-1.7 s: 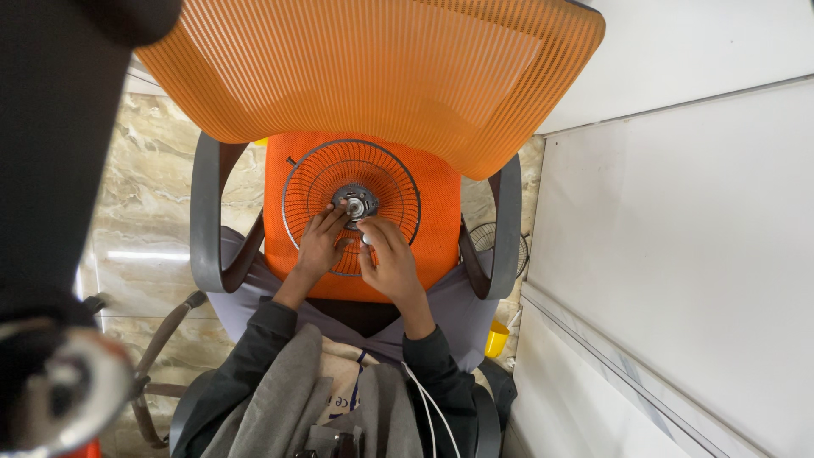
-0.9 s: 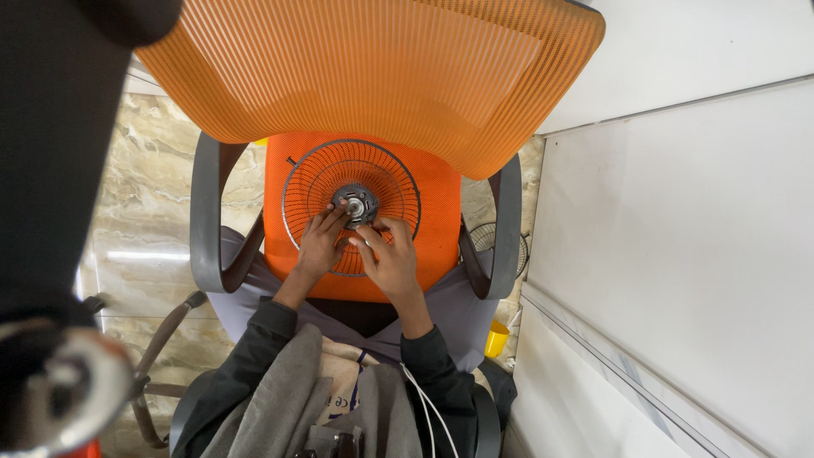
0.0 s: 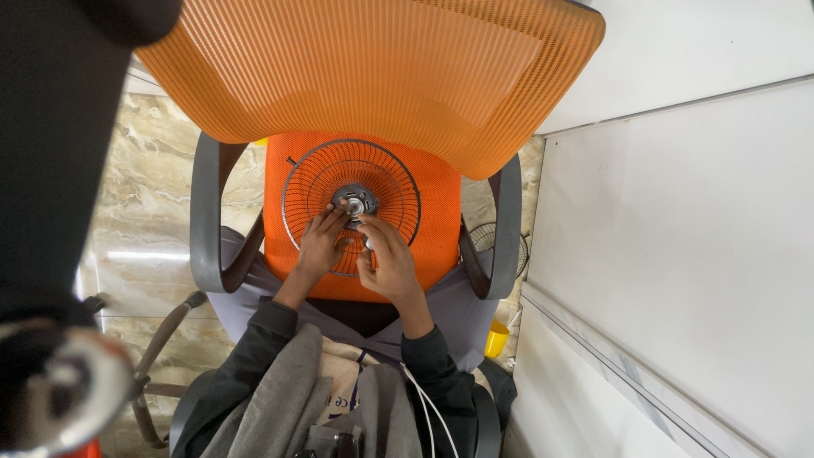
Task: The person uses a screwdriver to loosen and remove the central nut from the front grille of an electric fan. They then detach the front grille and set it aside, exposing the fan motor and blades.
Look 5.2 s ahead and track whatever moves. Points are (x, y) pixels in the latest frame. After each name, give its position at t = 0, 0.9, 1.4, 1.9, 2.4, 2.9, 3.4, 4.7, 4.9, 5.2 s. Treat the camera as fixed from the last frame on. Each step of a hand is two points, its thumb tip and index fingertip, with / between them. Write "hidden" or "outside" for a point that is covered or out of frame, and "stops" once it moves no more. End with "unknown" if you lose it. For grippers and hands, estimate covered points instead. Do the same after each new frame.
left hand: (350, 241)/(348, 213) (350, 240)/(349, 214) (350, 240)/(348, 213) (349, 240)/(348, 214) (354, 239)/(348, 214) (371, 233)/(344, 210) (354, 236)/(344, 207) (357, 236)/(345, 200) stops
right hand: (363, 250)/(359, 226) (366, 242)/(366, 215) (366, 241)/(362, 219) (367, 240)/(366, 219) (375, 242)/(368, 220) (370, 245)/(379, 228) (360, 244)/(370, 227) (354, 250)/(362, 233) (370, 244)/(372, 222) (357, 248)/(368, 225)

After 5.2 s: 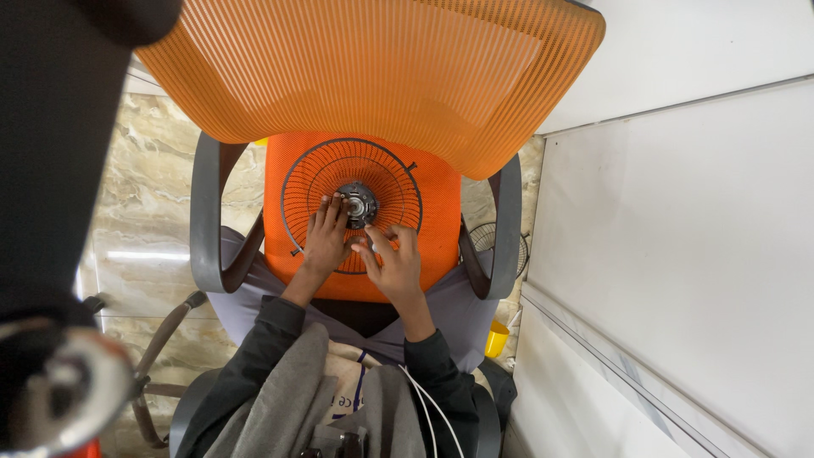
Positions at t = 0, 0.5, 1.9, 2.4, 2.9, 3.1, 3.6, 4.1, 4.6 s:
left hand: (363, 237)/(344, 201) (358, 237)/(343, 199) (345, 240)/(343, 203) stops
right hand: (357, 248)/(368, 225) (352, 250)/(362, 231) (365, 248)/(356, 231) (366, 251)/(355, 232) (368, 250)/(357, 231) (364, 252)/(360, 236) (366, 253)/(360, 233) (359, 248)/(353, 233) (361, 245)/(359, 226)

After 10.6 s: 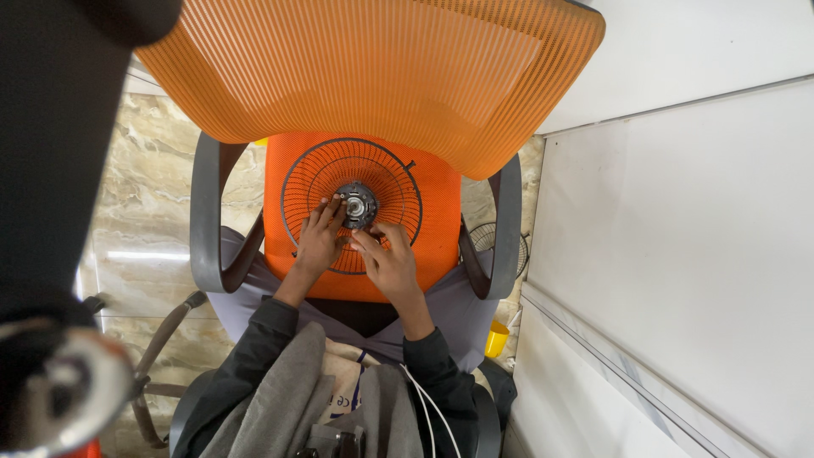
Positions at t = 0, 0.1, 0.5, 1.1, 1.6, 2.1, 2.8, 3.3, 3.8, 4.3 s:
dark red screwdriver with white cap: (369, 242) (371, 238) (368, 243) (366, 243) (364, 247) (377, 239) (383, 242) (389, 234) (387, 236) (380, 240)
right hand: (354, 246)/(355, 231) (363, 244)/(352, 228) (352, 245)/(356, 230) (354, 242)/(359, 226) (348, 246)/(360, 231) (368, 242)/(375, 225) (371, 246)/(387, 230) (383, 242)/(396, 225) (378, 244)/(391, 227) (372, 248)/(378, 229)

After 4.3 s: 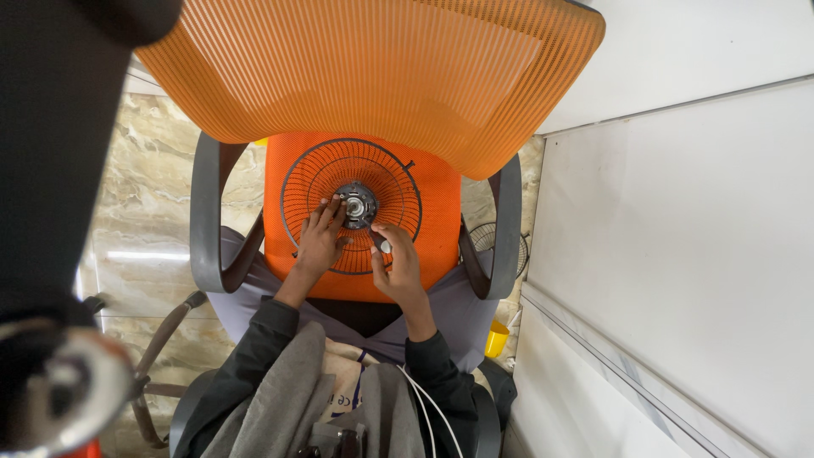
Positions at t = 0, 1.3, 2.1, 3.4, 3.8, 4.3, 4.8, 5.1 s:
right hand: (372, 248)/(378, 229) (370, 240)/(383, 228) (370, 233)/(384, 224) (361, 238)/(372, 222) (362, 239)/(368, 228) (372, 237)/(380, 219) (365, 234)/(368, 221) (364, 234)/(368, 222)

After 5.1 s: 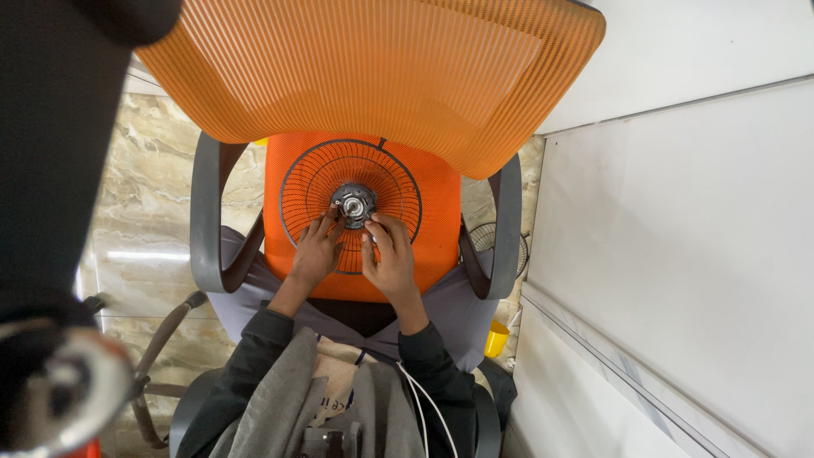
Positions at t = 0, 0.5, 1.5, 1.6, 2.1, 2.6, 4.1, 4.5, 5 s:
left hand: (341, 244)/(343, 216) (348, 223)/(344, 202) (349, 215)/(349, 208) (347, 214)/(349, 204) (349, 216)/(350, 208) (351, 216)/(350, 210) (348, 228)/(349, 222) stops
right hand: (363, 234)/(368, 222) (373, 236)/(377, 224) (380, 238)/(384, 227) (379, 237)/(385, 227) (382, 235)/(392, 228) (375, 232)/(381, 226) (369, 246)/(380, 230) (354, 253)/(368, 235) (349, 245)/(355, 229)

